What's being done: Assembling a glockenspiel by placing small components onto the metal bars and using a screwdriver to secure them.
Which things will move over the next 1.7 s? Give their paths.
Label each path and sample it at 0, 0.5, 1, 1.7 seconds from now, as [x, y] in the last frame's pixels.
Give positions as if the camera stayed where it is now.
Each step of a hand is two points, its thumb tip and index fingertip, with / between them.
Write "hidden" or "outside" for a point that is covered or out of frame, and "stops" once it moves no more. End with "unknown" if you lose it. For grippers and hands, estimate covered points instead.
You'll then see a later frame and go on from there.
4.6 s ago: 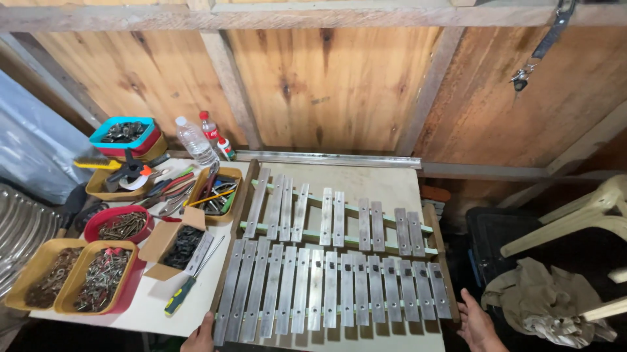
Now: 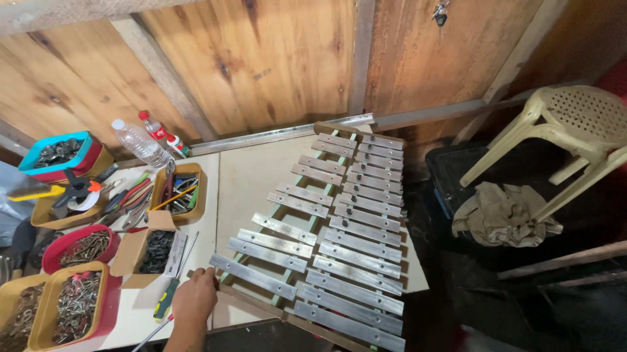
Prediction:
glockenspiel with metal bars: [331, 235] [328, 242] [318, 234] [302, 213]
red-handled screwdriver: [162, 326] hidden hidden outside
left hand: [207, 286]/[212, 284] [216, 328]/[210, 322] [222, 349]/[214, 331] [223, 324]/[213, 323]

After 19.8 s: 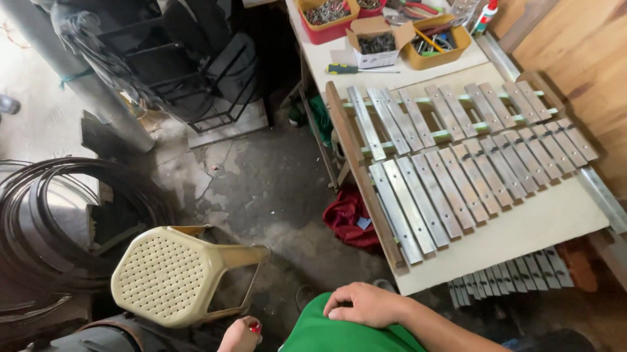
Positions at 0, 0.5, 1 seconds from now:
red-handled screwdriver: [254, 328] [257, 263] [259, 202]
right hand: [334, 315]/[329, 316] [301, 218]/[295, 208] [370, 90]/[378, 76]

